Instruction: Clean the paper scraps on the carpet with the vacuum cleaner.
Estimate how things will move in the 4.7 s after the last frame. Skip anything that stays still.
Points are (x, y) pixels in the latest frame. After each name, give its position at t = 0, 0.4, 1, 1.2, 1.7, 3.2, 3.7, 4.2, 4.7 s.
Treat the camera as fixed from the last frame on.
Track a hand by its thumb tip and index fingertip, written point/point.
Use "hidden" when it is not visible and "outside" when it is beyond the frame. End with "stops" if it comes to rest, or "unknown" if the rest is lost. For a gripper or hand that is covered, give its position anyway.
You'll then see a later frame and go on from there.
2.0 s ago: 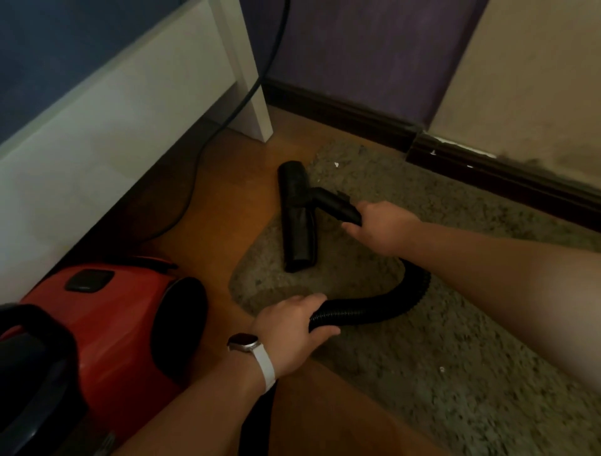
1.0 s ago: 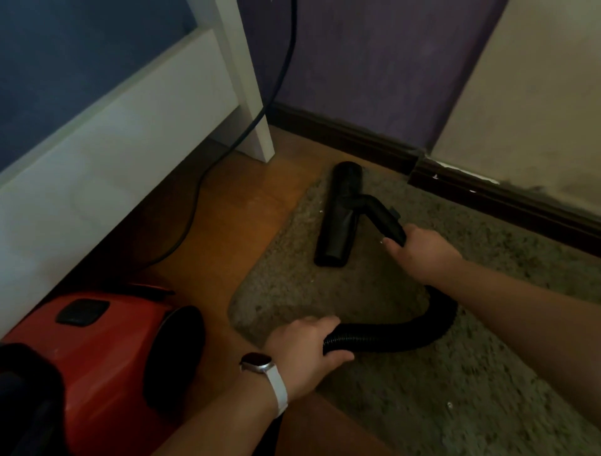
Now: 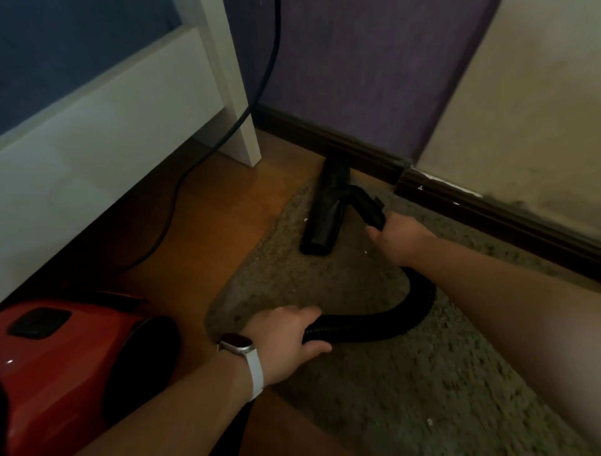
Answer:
black vacuum nozzle with hose: (329, 201) (336, 202) (313, 202) (328, 204) (349, 210) (342, 202) (331, 222) (292, 215) (320, 213)
left hand: (331, 338)/(326, 315) (335, 336)/(332, 310) (329, 332)/(324, 311) (338, 339)/(331, 318) (346, 348)/(340, 322) (347, 341)/(340, 325) (341, 360)/(338, 332) (338, 344)/(329, 332) (352, 327)/(352, 304)
right hand: (367, 227)/(382, 229) (373, 225)/(388, 226) (351, 222)/(364, 219) (368, 230)/(382, 230) (387, 239)/(403, 241) (381, 233)/(396, 235) (374, 251)/(387, 253) (335, 224)/(346, 214) (366, 223)/(377, 207)

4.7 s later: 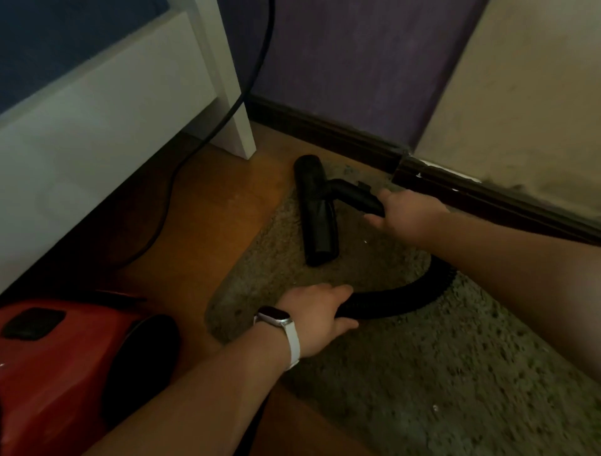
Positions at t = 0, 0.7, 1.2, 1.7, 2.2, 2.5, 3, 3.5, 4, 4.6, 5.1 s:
black vacuum nozzle with hose: (319, 202) (322, 203) (314, 191) (345, 196) (337, 191) (351, 201) (358, 201) (320, 177) (324, 186) (362, 206) (305, 214)
left hand: (356, 316)/(354, 293) (365, 316)/(366, 282) (348, 303)/(348, 276) (353, 310)/(360, 281) (346, 310)/(352, 282) (344, 321)/(354, 291) (349, 331)/(359, 298) (321, 301)/(325, 270) (326, 307)/(332, 277) (348, 329)/(358, 299) (318, 335)/(328, 301)
right hand: (366, 212)/(376, 196) (370, 209)/(382, 193) (358, 195)/(370, 182) (392, 216)/(407, 210) (380, 208)/(396, 199) (392, 228)/(408, 225) (402, 231)/(417, 231) (357, 197)/(371, 189) (365, 207)/(381, 208) (407, 231)/(428, 240) (347, 231)/(361, 227)

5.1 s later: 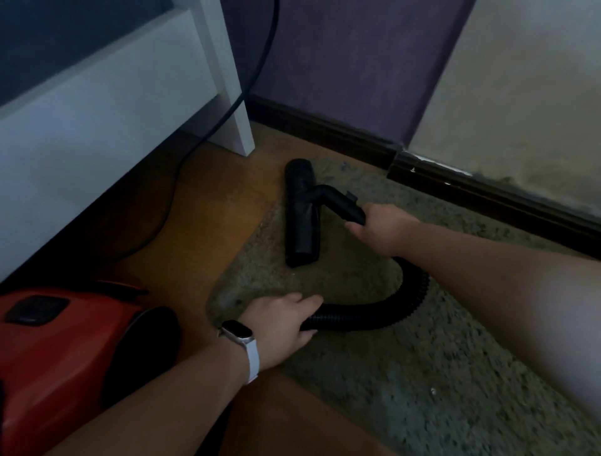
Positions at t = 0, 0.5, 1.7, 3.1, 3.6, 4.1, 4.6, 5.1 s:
black vacuum nozzle with hose: (304, 206) (325, 203) (303, 195) (319, 204) (365, 232) (413, 249) (357, 222) (302, 223)
left hand: (318, 322)/(327, 290) (331, 323)/(339, 292) (304, 313)/(313, 281) (333, 327)/(342, 297) (379, 358)/(390, 325) (427, 391)/(441, 355) (406, 398)/(402, 366) (347, 396)/(325, 378)
right hand: (345, 222)/(358, 219) (371, 225)/(387, 222) (341, 214)/(357, 209) (360, 220)/(374, 213) (413, 252)/(426, 250) (467, 277)/(486, 276) (428, 256)/(448, 255) (385, 266)/(394, 262)

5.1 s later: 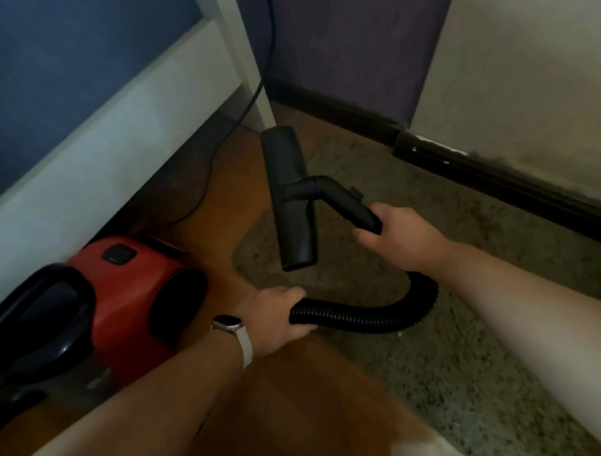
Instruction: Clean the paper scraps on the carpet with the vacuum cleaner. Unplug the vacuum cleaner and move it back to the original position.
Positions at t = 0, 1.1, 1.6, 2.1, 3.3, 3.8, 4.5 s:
black vacuum nozzle with hose: (292, 196) (122, 216) (120, 210) (131, 212) (182, 229) (217, 174) outside
left hand: (317, 321)/(305, 309) (160, 321)/(162, 309) (108, 309)/(110, 265) (103, 317)/(114, 260) (162, 285)/(162, 265) (176, 217)/(177, 199) unknown
right hand: (353, 231)/(363, 229) (199, 240)/(216, 235) (196, 239)/(215, 238) (201, 242)/(215, 236) (246, 262)/(260, 259) (291, 243)/(307, 248) outside/(467, 11)

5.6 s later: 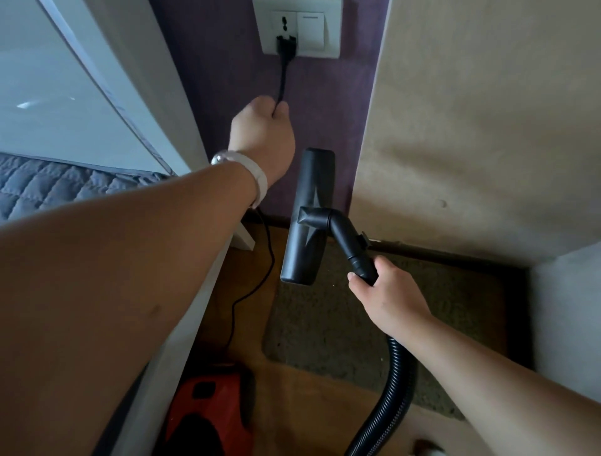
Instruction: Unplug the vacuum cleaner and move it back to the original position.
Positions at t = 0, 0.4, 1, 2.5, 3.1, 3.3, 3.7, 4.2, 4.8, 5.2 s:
red canister vacuum cleaner: (207, 418) (207, 418) (207, 418) (202, 437) outside outside hidden hidden hidden hidden
black vacuum nozzle with hose: (310, 216) (308, 228) (238, 337) (220, 392) (225, 390) (201, 417) hidden hidden hidden hidden
black power plug with cord: (286, 47) (275, 177) (203, 388) (198, 424) outside outside hidden hidden hidden hidden
left hand: (276, 101)/(273, 127) (251, 207)/(250, 234) (199, 422)/(207, 446) (192, 448)/outside outside outside unknown
right hand: (351, 273)/(369, 283) (349, 287)/(362, 293) (300, 376)/(318, 378) (264, 422)/(280, 426) (308, 453)/(318, 445) outside unknown

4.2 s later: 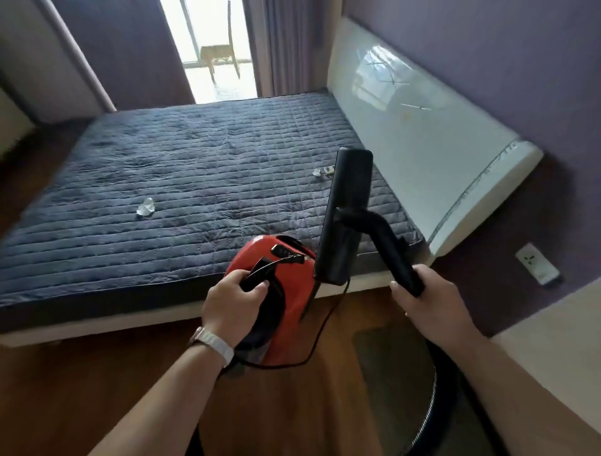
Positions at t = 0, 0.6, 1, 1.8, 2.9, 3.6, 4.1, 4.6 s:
red canister vacuum cleaner: (268, 301) outside outside outside outside outside outside outside
black vacuum nozzle with hose: (346, 216) (43, 211) outside outside outside outside outside outside
black power plug with cord: (295, 259) (4, 269) outside outside outside outside outside outside
left hand: (265, 279)/(259, 279) outside outside outside outside outside outside outside
right hand: (393, 288)/(401, 290) (116, 270)/(119, 266) outside outside outside outside outside outside

